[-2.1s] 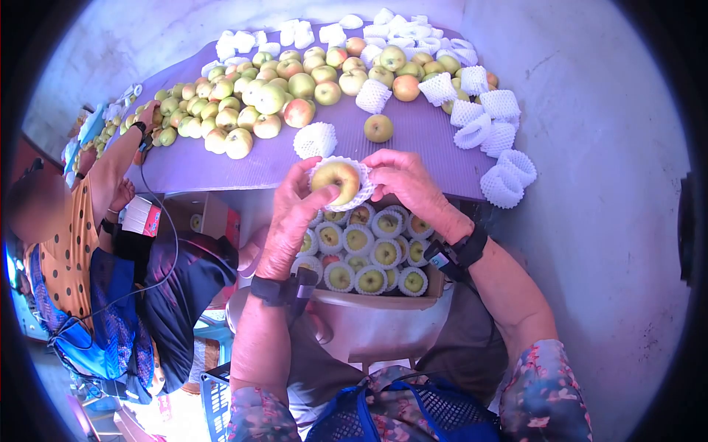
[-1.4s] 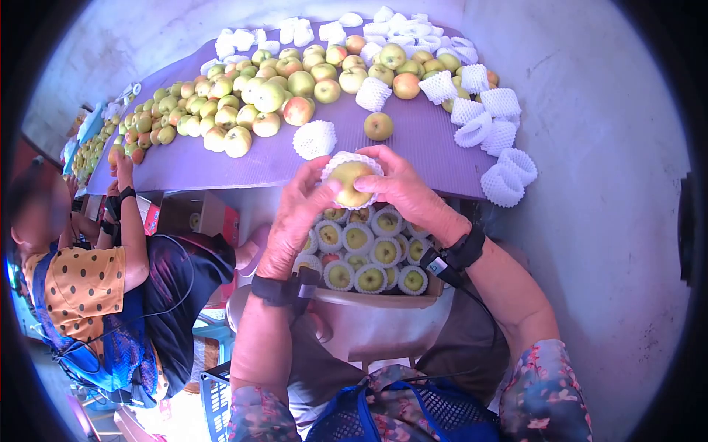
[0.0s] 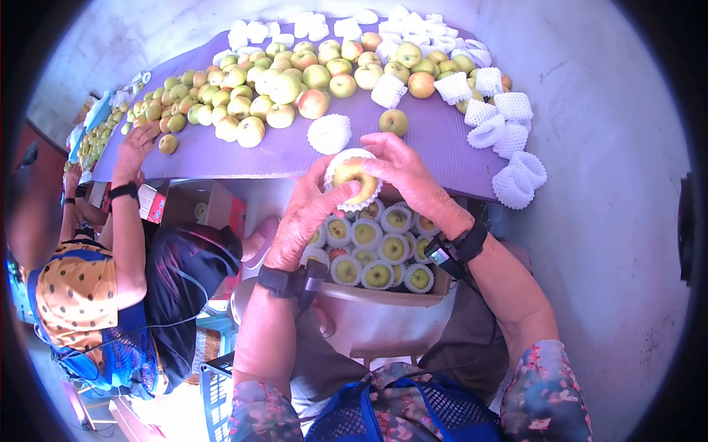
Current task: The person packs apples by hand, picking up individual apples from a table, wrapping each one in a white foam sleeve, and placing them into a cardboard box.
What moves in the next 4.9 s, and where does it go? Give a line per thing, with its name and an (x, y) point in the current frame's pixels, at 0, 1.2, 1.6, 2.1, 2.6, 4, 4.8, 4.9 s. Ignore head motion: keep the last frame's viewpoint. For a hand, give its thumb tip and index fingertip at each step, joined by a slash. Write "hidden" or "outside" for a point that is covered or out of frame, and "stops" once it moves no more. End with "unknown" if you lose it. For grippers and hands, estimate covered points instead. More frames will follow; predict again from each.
yellow-red apple in white foam sleeve: (354, 180) (345, 173) (357, 174) (357, 179) (371, 159) (374, 178) (420, 225) (425, 225)
left hand: (361, 184)/(346, 158) (344, 172)/(332, 152) (363, 175)/(345, 155) (355, 168)/(348, 154) (351, 168)/(345, 162) (378, 184)/(357, 161) (368, 184)/(362, 173) (370, 187)/(363, 175)
right hand: (363, 163)/(362, 141) (372, 180)/(378, 149) (353, 208)/(360, 133) (357, 208)/(351, 144) (357, 185)/(377, 131) (382, 191)/(378, 158) (421, 231)/(430, 221) (426, 230)/(436, 223)

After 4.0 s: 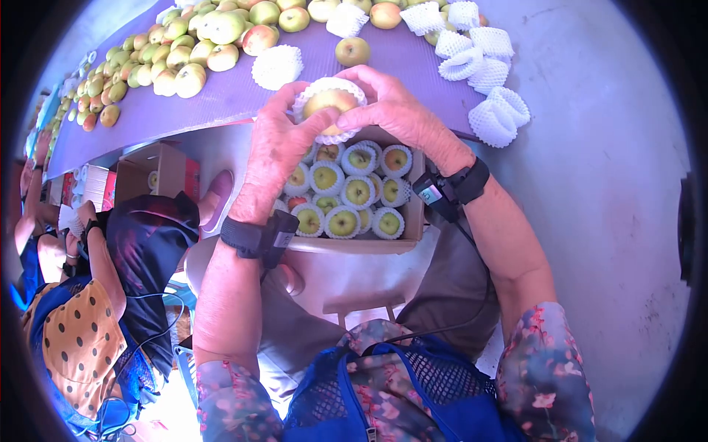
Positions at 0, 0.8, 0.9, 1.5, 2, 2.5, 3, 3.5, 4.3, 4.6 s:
yellow-red apple in white foam sleeve: (330, 109) (387, 165) (392, 165) (393, 160) (392, 162) (392, 161) (390, 163) (388, 168) (388, 174) (386, 176)
left hand: (334, 114)/(308, 92) (321, 114)/(314, 105) (324, 118)/(315, 106) (341, 136)/(332, 120) (344, 144)/(337, 126) (339, 148)/(334, 129) (341, 153)/(338, 132) (339, 156)/(335, 136) (337, 166)/(333, 144) (340, 167)/(336, 145)
right hand: (339, 122)/(333, 86) (389, 171)/(398, 160) (393, 170)/(404, 162) (395, 162)/(399, 160) (393, 160)/(406, 159) (393, 163)/(400, 162) (392, 163)/(396, 167) (390, 169)/(396, 172) (383, 177)/(402, 172) (384, 176)/(396, 179)

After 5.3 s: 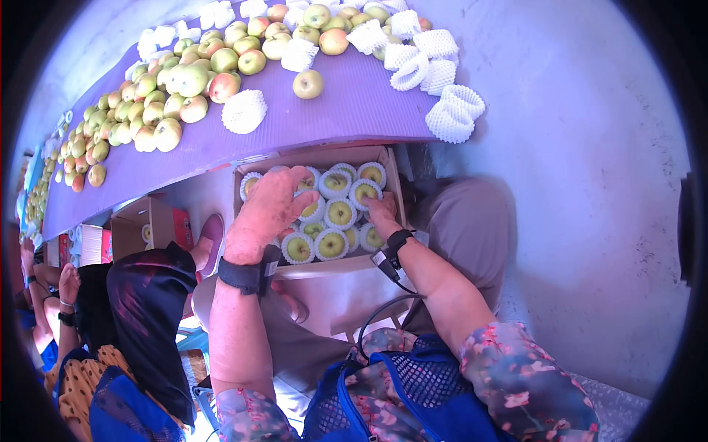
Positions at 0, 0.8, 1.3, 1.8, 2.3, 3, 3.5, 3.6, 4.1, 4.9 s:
small yellow-green apple: (308, 84) (308, 84) (308, 84) (308, 84) (308, 84) (307, 82) (295, 90) (288, 104) (231, 141) (242, 126)
white foam net sleeve: (244, 112) (244, 112) (244, 112) (244, 112) (244, 112) (244, 112) (244, 112) (244, 112) (244, 112) (263, 111)
left hand: (312, 197)/(305, 178) (316, 200)/(309, 181) (309, 198)/(301, 178) (304, 192)/(296, 177) (303, 195)/(295, 185) (314, 173)/(308, 163) (279, 113)/(271, 109) (280, 111)/(283, 109) (224, 132)/(234, 131) (232, 127)/(236, 116)
right hand: (361, 199)/(376, 196) (362, 208)/(372, 181) (364, 212)/(376, 181) (365, 201)/(367, 178) (328, 199)/(331, 189) (307, 95)/(304, 68) (288, 105)/(299, 79) (287, 120)/(290, 89) (267, 116)/(254, 81) (265, 99)/(263, 87)

